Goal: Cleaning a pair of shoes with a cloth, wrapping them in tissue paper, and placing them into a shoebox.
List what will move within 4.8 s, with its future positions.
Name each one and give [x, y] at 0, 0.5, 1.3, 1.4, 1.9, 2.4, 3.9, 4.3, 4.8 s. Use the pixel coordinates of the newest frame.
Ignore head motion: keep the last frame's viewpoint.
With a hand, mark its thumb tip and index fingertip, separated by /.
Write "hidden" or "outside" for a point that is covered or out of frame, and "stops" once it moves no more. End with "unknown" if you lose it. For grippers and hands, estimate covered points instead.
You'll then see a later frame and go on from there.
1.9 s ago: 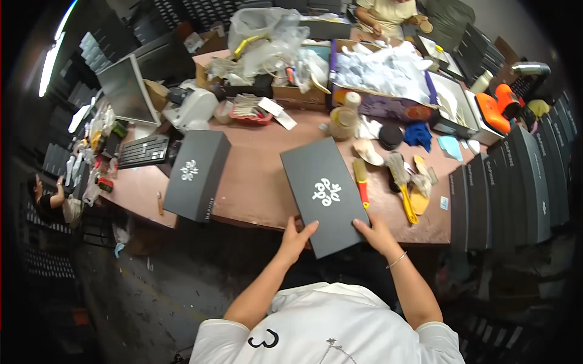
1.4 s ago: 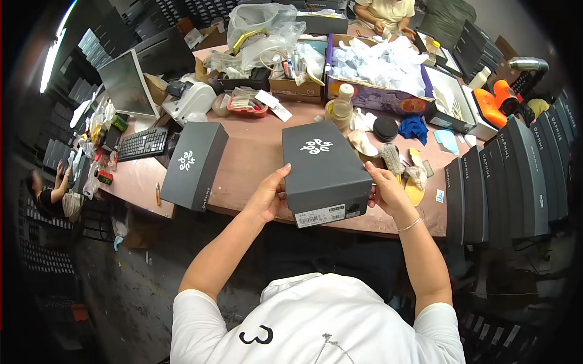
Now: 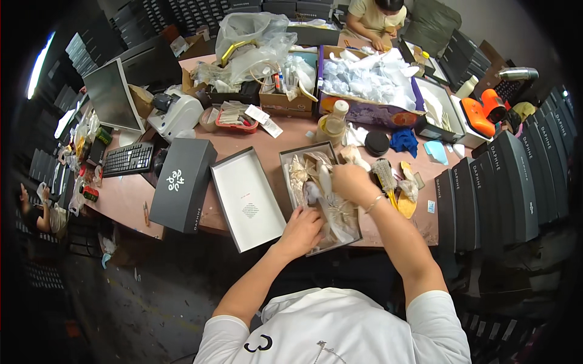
champagne satin shoe with bow: [333, 200] [370, 181] [312, 251] [304, 234] [316, 232] [298, 233] [292, 241] [296, 237] [300, 239]
crumpled white tissue paper ball: hidden [366, 188] [325, 230] [305, 213] [322, 198] [337, 185] stops
white shoe-shaping insert: hidden [356, 166] [306, 255] [303, 246] hidden hidden [282, 218] [312, 211] [287, 218]
left hand: [319, 229]/[320, 218] [324, 195]/[323, 174] [290, 217]/[324, 226] [282, 221]/[311, 220] [297, 234]/[301, 219] [270, 216]/[301, 212] [281, 229]/[303, 226] [271, 220]/[297, 216] [277, 224]/[301, 219]
right hand: [334, 179]/[337, 180] [375, 168]/[374, 170] [315, 228]/[309, 209] [316, 242]/[309, 212] [308, 228]/[301, 207] [312, 260]/[303, 245] [330, 213]/[325, 200] [328, 221]/[328, 207] [303, 219]/[299, 213]

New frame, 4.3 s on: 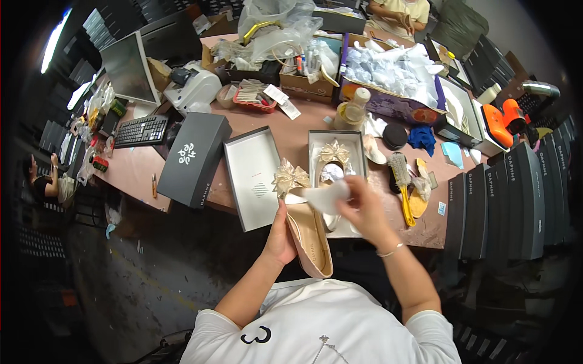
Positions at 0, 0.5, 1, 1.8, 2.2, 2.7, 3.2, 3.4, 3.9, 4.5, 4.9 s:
champagne satin shoe with bow: [304, 221] [308, 223] [301, 220] [320, 221] [275, 181] [264, 169] stops
champagne satin shoe with bow: [332, 178] [332, 178] [332, 178] [332, 178] [332, 178] [344, 190] [332, 208] [331, 210] [318, 201] [313, 206] [314, 206]
crumpled white tissue paper ball: [350, 171] [350, 171] [338, 179] [316, 195] hidden hidden hidden hidden hidden hidden hidden
crumpled white tissue paper ball: [332, 173] [332, 173] [332, 173] [332, 173] [332, 173] [340, 169] [320, 184] [324, 181] [336, 173] stops
white shoe-shaping insert: [323, 197] [296, 201] [286, 204] hidden hidden hidden hidden hidden hidden hidden hidden
white shoe-shaping insert: [330, 212] [330, 212] [330, 212] [330, 212] [330, 212] [334, 219] [323, 242] [324, 243] [315, 237] [351, 187] [311, 192]
left hand: [280, 200]/[307, 200] [286, 206]/[311, 204] [289, 210]/[307, 207] [303, 210]/[322, 203] [269, 170]/[273, 168] [310, 190]/[310, 180] [315, 214]/[311, 189] [314, 216]/[311, 195] [301, 211]/[295, 188] [298, 211]/[298, 194] [310, 217]/[292, 190]
right hand: [338, 208]/[340, 194] [313, 203]/[310, 197] [320, 195]/[320, 164] [309, 210]/[317, 204] [331, 215]/[339, 186] [333, 255]/[343, 247] [329, 193]/[331, 186] [327, 193]/[327, 188] [318, 234]/[318, 224] [358, 194]/[360, 179] [325, 208]/[326, 201]

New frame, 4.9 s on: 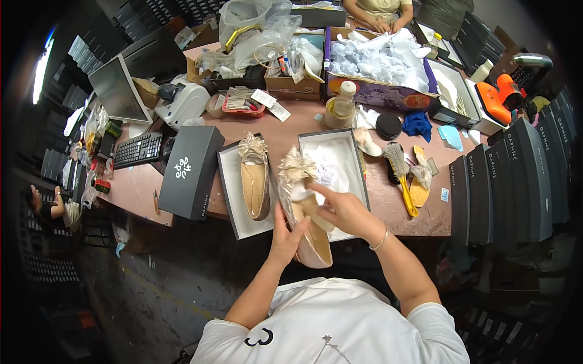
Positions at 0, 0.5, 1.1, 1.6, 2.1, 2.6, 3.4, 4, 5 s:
champagne satin shoe with bow: [303, 209] [286, 205] [316, 213] [312, 225] [289, 215] [297, 214] [298, 216] [306, 212] [329, 196]
crumpled white tissue paper ball: [323, 171] [323, 171] [323, 171] [323, 171] [323, 171] [323, 171] [324, 173] [303, 205] hidden
white shoe-shaping insert: [305, 193] [345, 193] [317, 211] [305, 213] [289, 201] [308, 206] [291, 200] hidden hidden
left hand: [306, 218]/[287, 193] [285, 212]/[271, 193] [310, 225]/[296, 199] [304, 231]/[297, 210] [285, 220]/[286, 202] [297, 209]/[295, 197] [296, 222]/[290, 203] [308, 219]/[294, 196] [269, 197]/[252, 176]
right hand: [321, 207]/[321, 201] [346, 192]/[345, 189] [324, 207]/[323, 200] [313, 216]/[313, 212] [344, 165]/[340, 163] [320, 210]/[318, 198] [326, 185]/[324, 168] [319, 218]/[312, 201] [316, 214]/[329, 192]

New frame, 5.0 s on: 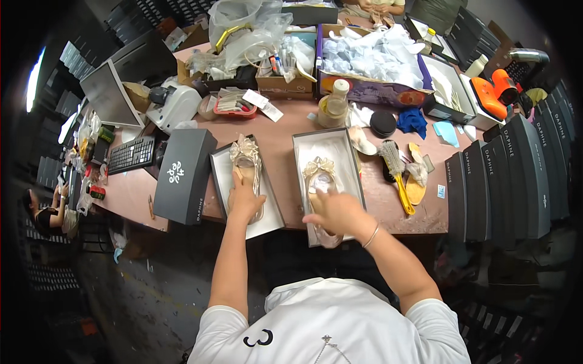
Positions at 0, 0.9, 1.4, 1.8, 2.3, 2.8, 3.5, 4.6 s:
champagne satin shoe with bow: [247, 176] [280, 219] [294, 201] [295, 233] [311, 222] [323, 207] [298, 215] [292, 240]
champagne satin shoe with bow: [323, 198] [348, 178] [338, 189] [325, 188] stops
stained off-white cleaning cloth: [362, 141] [362, 141] [362, 141] [362, 141] [347, 138] [340, 171] [339, 93] [340, 138]
left hand: [263, 199]/[245, 178] [258, 225]/[299, 209] [258, 197]/[306, 193] [261, 206]/[302, 196] [284, 187]/[326, 193] [306, 168]/[339, 176] [282, 184]/[317, 189] [276, 203]/[302, 197]
right hand: [311, 216]/[324, 193] [356, 211]/[353, 188] [348, 202]/[345, 180] [318, 209]/[318, 180] [353, 139]/[359, 137] [341, 190]/[342, 168] [340, 103]/[338, 82] [337, 147]/[334, 131]

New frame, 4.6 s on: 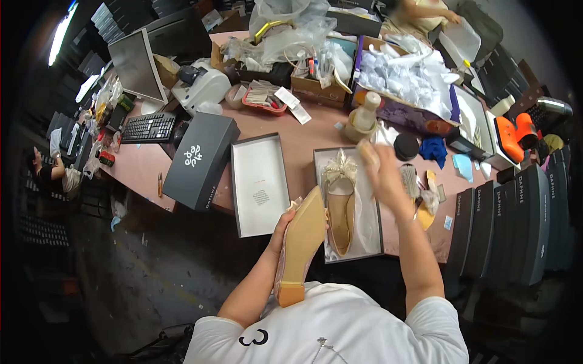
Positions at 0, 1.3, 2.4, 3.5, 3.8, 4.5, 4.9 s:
champagne satin shoe with bow: [302, 246] [303, 266] [304, 259] [269, 168] stops
champagne satin shoe with bow: [341, 204] [341, 204] [341, 204] [347, 206] [326, 242] [319, 264] [319, 267]
stained off-white cleaning cloth: [367, 155] [323, 219] [298, 270] [356, 213] [347, 278] [330, 249] [335, 219]
left hand: [293, 206]/[318, 204] [292, 224]/[320, 221] [294, 225]/[322, 223] [288, 184]/[290, 170] [285, 186]/[338, 180] [315, 221]/[339, 225] [310, 222]/[337, 228]
right hand: [363, 163]/[363, 146] [316, 244]/[315, 236] [312, 250]/[309, 242] [347, 217]/[347, 211] [312, 257]/[300, 251] [329, 256]/[328, 253] [318, 263]/[319, 255]

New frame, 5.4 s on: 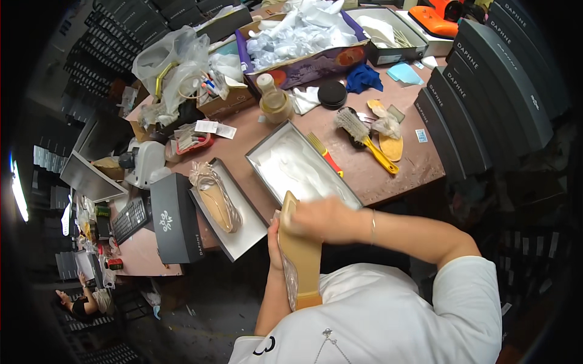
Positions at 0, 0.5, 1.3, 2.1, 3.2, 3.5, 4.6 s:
champagne satin shoe with bow: [215, 198] [215, 198] [215, 198] [215, 198] [274, 212] [273, 213] [234, 206]
champagne satin shoe with bow: [301, 253] [303, 255] [306, 257] [272, 214] [311, 195] [309, 194] [284, 184]
stained off-white cleaning cloth: [290, 217] [289, 223] [292, 200] [319, 130] stops
left hand: [271, 220]/[300, 208] [275, 218]/[304, 205] [277, 219]/[306, 210] [229, 180]/[257, 165] [268, 254]/[291, 220] [270, 258]/[291, 222] [236, 223]/[227, 208]
right hand: [307, 254]/[303, 249] [299, 228]/[297, 222] [305, 242]/[301, 238] [311, 229]/[301, 206] [332, 218]/[301, 210] [330, 221]/[301, 212] [311, 188]/[303, 176]

